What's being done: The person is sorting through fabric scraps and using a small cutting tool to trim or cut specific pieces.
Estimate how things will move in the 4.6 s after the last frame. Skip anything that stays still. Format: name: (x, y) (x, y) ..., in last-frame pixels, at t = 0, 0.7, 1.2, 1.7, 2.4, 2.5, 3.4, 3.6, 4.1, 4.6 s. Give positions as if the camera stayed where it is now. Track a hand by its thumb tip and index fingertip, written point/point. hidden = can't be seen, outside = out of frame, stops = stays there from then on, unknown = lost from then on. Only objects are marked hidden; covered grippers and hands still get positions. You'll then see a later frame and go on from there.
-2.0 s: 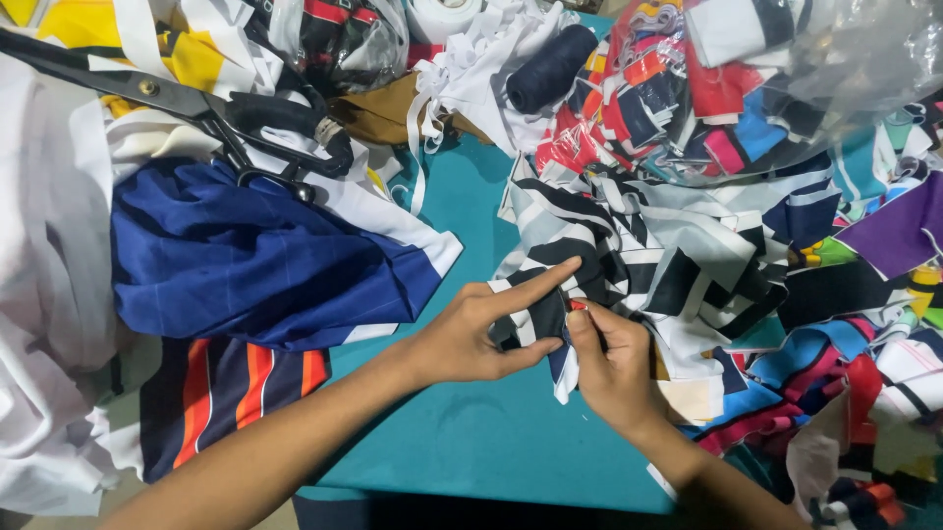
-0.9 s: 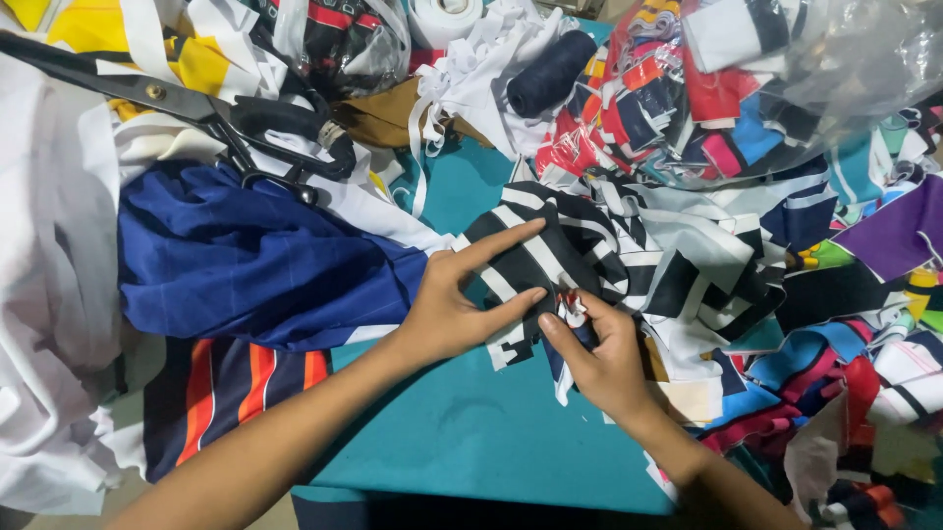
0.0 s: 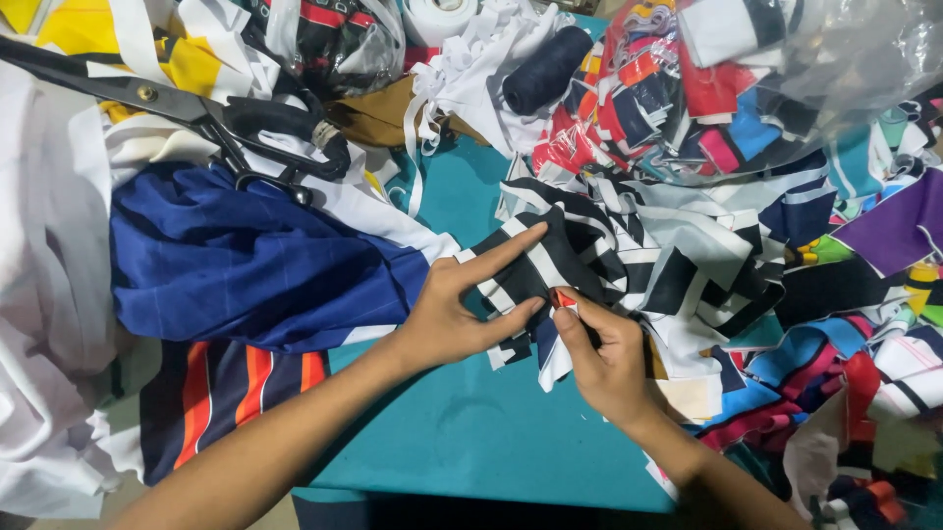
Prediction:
black and white striped fabric: (542, 262) (543, 265) (543, 268) (545, 272) (547, 273) (546, 272) (548, 274) stops
left hand: (543, 301)/(551, 226) (545, 311)/(554, 233) (550, 318)/(557, 238) (553, 323)/(561, 238) (555, 326)/(564, 238) (557, 327)/(565, 240) (555, 333)/(567, 244) (556, 334)/(569, 246) (554, 335)/(567, 253) (553, 338)/(569, 259)
right hand: (561, 311)/(549, 288) (561, 313)/(549, 296) (567, 318)/(547, 305) (569, 320)/(550, 313) (575, 321)/(552, 322) (577, 321)/(552, 322) (577, 320)/(555, 324) (574, 318)/(553, 327) (574, 319)/(555, 335) (573, 317)/(557, 344)

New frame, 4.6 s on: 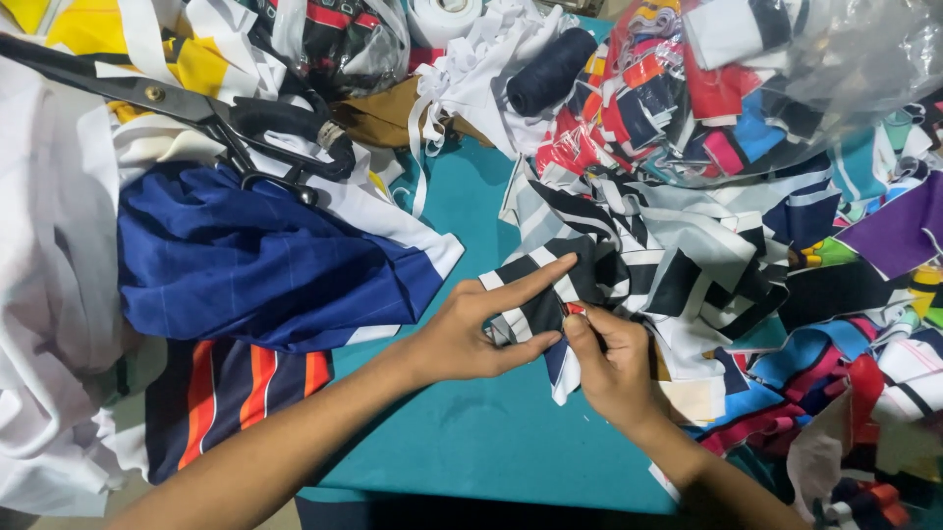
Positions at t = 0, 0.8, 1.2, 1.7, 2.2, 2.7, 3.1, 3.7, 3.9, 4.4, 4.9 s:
left hand: (556, 338)/(573, 260) (562, 341)/(576, 250) (535, 272)/(547, 225) (545, 291)/(547, 234) (552, 304)/(558, 243) (548, 305)/(560, 245) (547, 309)/(563, 250) (547, 309)/(558, 246) (547, 313)/(557, 247) (553, 311)/(560, 238) (556, 314)/(563, 237)
right hand: (576, 318)/(559, 345) (580, 314)/(573, 354) (584, 310)/(555, 330) (582, 314)/(556, 313) (578, 315)/(557, 303) (575, 314)/(557, 304) (573, 315)/(554, 324) stops

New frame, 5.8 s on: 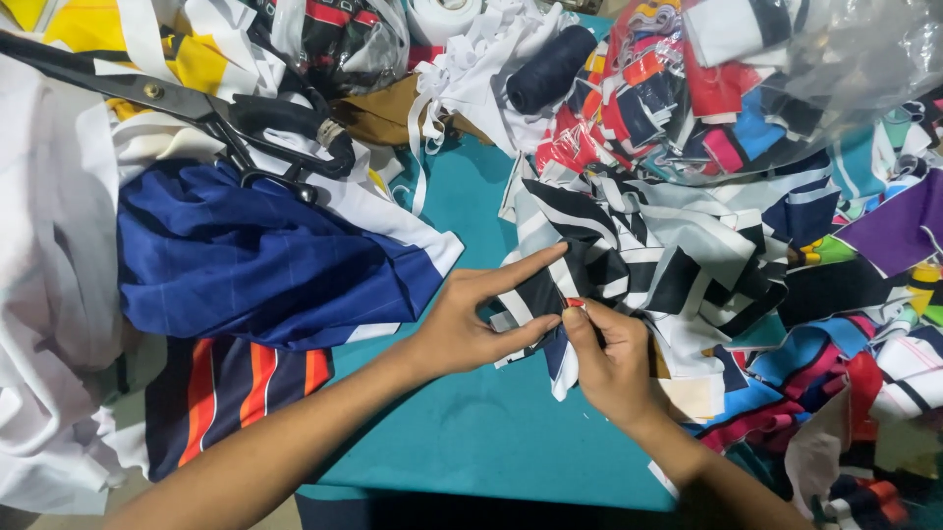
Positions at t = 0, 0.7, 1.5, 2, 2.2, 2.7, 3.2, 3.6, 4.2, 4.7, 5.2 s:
thread snips wrapped in orange, navy and white cloth: (572, 309) (574, 312) (573, 312) (564, 301) (564, 307) (586, 321) (577, 295) (564, 302) (568, 302) (571, 306) (557, 308)
black and white striped fabric: (557, 271) (561, 274) (561, 276) (548, 260) (542, 256) (545, 258) stops
left hand: (549, 319)/(557, 248) (556, 323)/(568, 250) (549, 326)/(564, 257) (529, 264)/(535, 211) (518, 251)/(514, 199) (522, 261)/(537, 226) (532, 273)/(541, 217) (537, 279)/(542, 219) (543, 289)/(549, 231) (549, 298)/(556, 239) (539, 278)/(539, 213)
right hand: (575, 310)/(558, 338) (577, 312)/(567, 351) (575, 309)/(576, 356) (570, 301)/(544, 299) (570, 304)/(541, 296) (619, 304)/(557, 286) (597, 284)/(561, 266) (565, 307)/(548, 279) (565, 306)/(554, 280) (568, 309)/(557, 286) (563, 310)/(539, 290)

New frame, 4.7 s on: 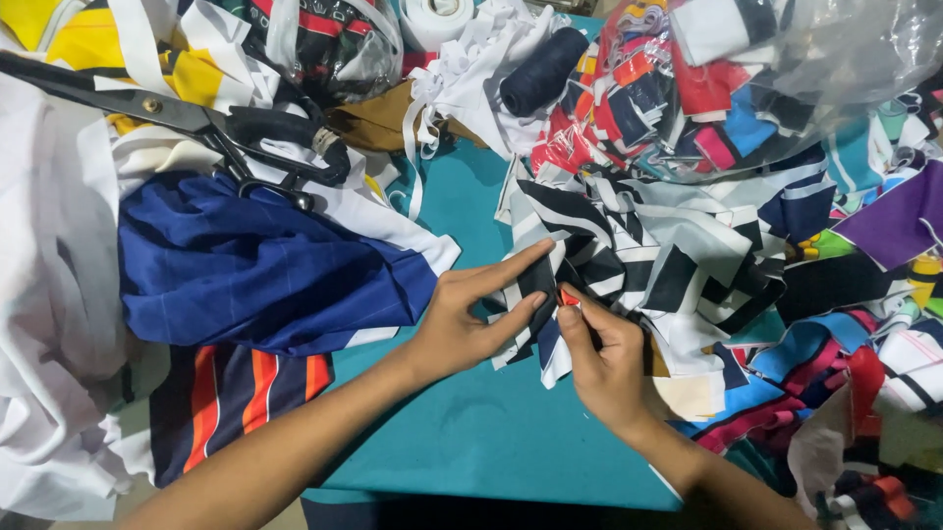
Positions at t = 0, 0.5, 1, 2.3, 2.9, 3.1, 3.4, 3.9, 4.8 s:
left hand: (544, 297)/(548, 238) (533, 277)/(531, 213) (548, 299)/(545, 270) (543, 291)/(551, 290) (541, 292)/(552, 288) (541, 294)/(551, 289) (545, 293)/(552, 298) (541, 296)/(542, 294) (532, 284)/(529, 280)

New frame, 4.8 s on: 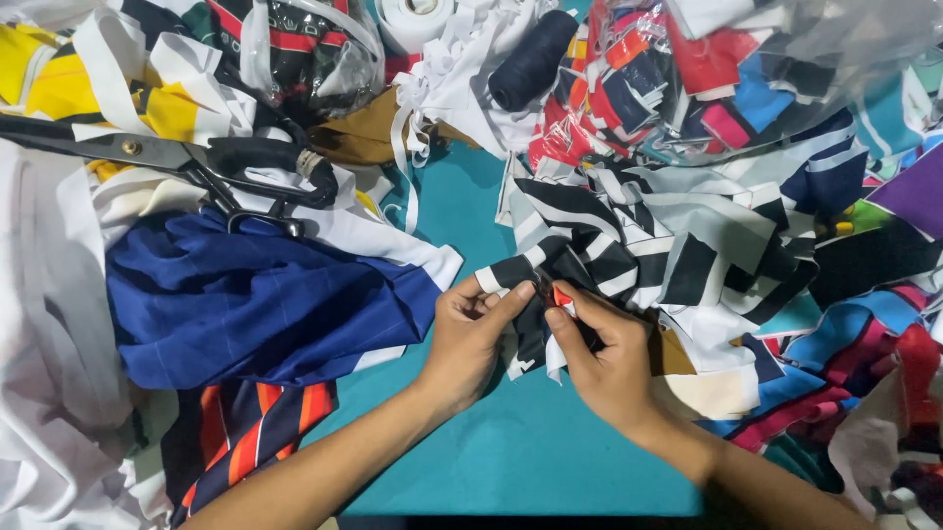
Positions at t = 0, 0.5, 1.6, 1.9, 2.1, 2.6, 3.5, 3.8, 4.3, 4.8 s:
thread snips wrapped in orange, navy and white cloth: (561, 303) (553, 311) (596, 303) (611, 281) (618, 288) (627, 287) (631, 311) (560, 298) (562, 301) (556, 305)
black and white striped fabric: (544, 264) (543, 263) (544, 273) (514, 252) (506, 246) (538, 267) (534, 263) (522, 256) stops
left hand: (531, 289)/(529, 284) (519, 293)/(515, 278) (528, 298)/(520, 237) (471, 255)/(468, 220) (472, 254)/(450, 192) (533, 313)/(533, 269) (524, 319)/(553, 286) (510, 308)/(532, 261) (515, 295)/(529, 262) (511, 292)/(524, 260)
right hand: (551, 306)/(547, 279) (556, 305)/(546, 360) (559, 300)/(569, 303) (570, 286)/(582, 296) (580, 293)/(594, 305) (580, 294)/(605, 301) (630, 329)/(629, 320) (556, 294)/(548, 286) (554, 299)/(544, 282) (546, 308)/(541, 280)

